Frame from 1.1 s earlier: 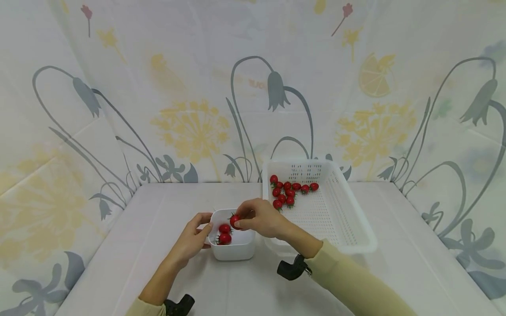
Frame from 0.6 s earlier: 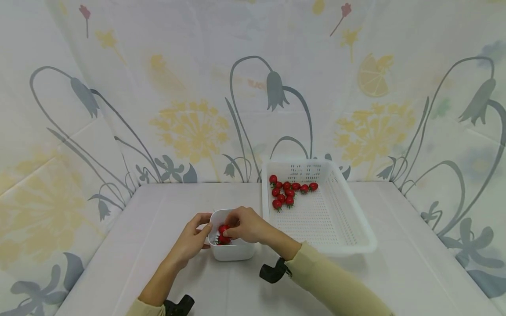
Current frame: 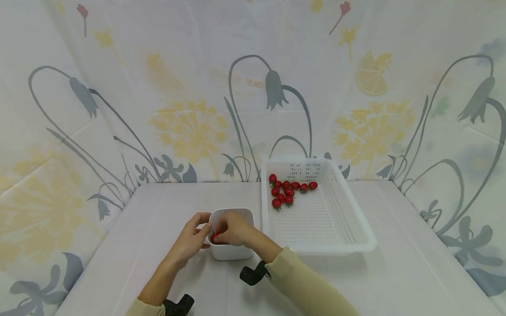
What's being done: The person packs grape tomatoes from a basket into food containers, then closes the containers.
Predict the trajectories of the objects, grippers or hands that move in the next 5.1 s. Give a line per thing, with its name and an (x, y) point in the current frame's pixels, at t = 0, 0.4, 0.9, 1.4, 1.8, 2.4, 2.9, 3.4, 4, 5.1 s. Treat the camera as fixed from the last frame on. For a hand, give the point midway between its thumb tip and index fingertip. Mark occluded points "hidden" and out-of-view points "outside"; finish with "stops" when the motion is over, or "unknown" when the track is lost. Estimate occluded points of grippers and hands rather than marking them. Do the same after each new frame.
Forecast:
right hand: (218, 238) (218, 239) (222, 235) (233, 220) (262, 205) (288, 196) (297, 191) (298, 194) (292, 197) (288, 194)

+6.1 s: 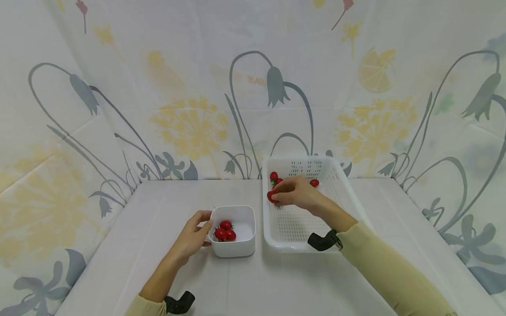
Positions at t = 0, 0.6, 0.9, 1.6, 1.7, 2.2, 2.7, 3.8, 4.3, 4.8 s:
red grape tomato: (272, 197) (252, 207) (242, 212) (221, 231) (219, 232) (216, 235) stops
right hand: (274, 196) (254, 206) (244, 211) (222, 228) (221, 231) (220, 235) (222, 232) (270, 201) (290, 190) (292, 191)

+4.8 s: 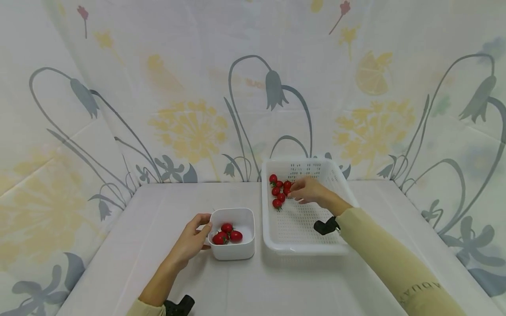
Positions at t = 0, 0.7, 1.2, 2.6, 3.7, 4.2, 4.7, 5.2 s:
red grape tomato: (277, 204) (277, 205) (276, 202) (271, 194) (243, 215) (227, 222) (221, 225) (221, 227)
right hand: (291, 193) (280, 203) (278, 199) (274, 192) (245, 214) (228, 221) (223, 224) (223, 228)

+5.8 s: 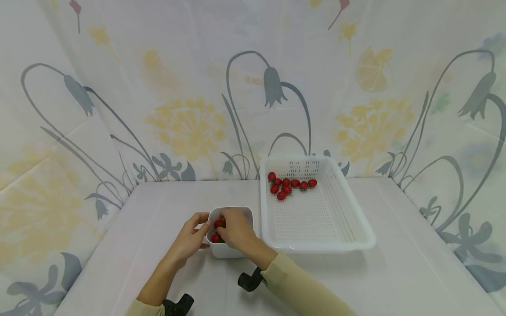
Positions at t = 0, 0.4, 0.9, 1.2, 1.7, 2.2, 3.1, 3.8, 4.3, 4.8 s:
right hand: (220, 224) (220, 225) (238, 213) (258, 198) (284, 182) (293, 186) (278, 195) (276, 194) (279, 190) (280, 190)

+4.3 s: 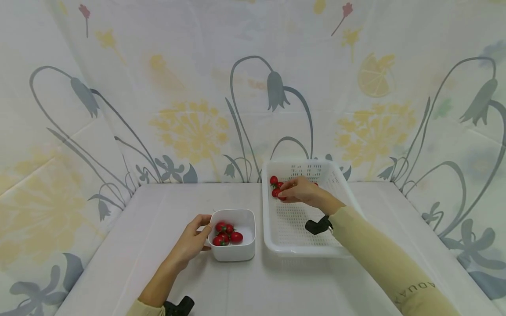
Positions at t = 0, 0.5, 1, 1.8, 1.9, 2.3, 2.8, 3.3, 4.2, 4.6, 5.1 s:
red grape tomato: (282, 196) (282, 196) (277, 200) (268, 206) (266, 206) (250, 216) (230, 226) (228, 224) (228, 227) stops
right hand: (281, 193) (282, 193) (278, 199) (269, 206) (267, 207) (251, 215) (230, 223) (229, 223) (229, 227) (230, 219) (254, 205)

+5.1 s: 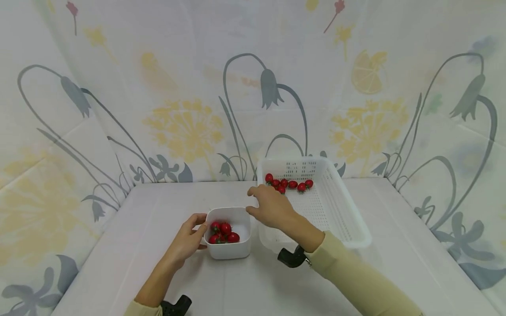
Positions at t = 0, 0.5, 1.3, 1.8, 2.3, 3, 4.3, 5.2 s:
red grape tomato: (281, 189) (281, 189) (281, 189) (281, 189) (281, 192) (284, 192) (284, 193) (264, 202)
right hand: (250, 203) (270, 190) (284, 181) (282, 187) (281, 194) (283, 192) (285, 189) (267, 201)

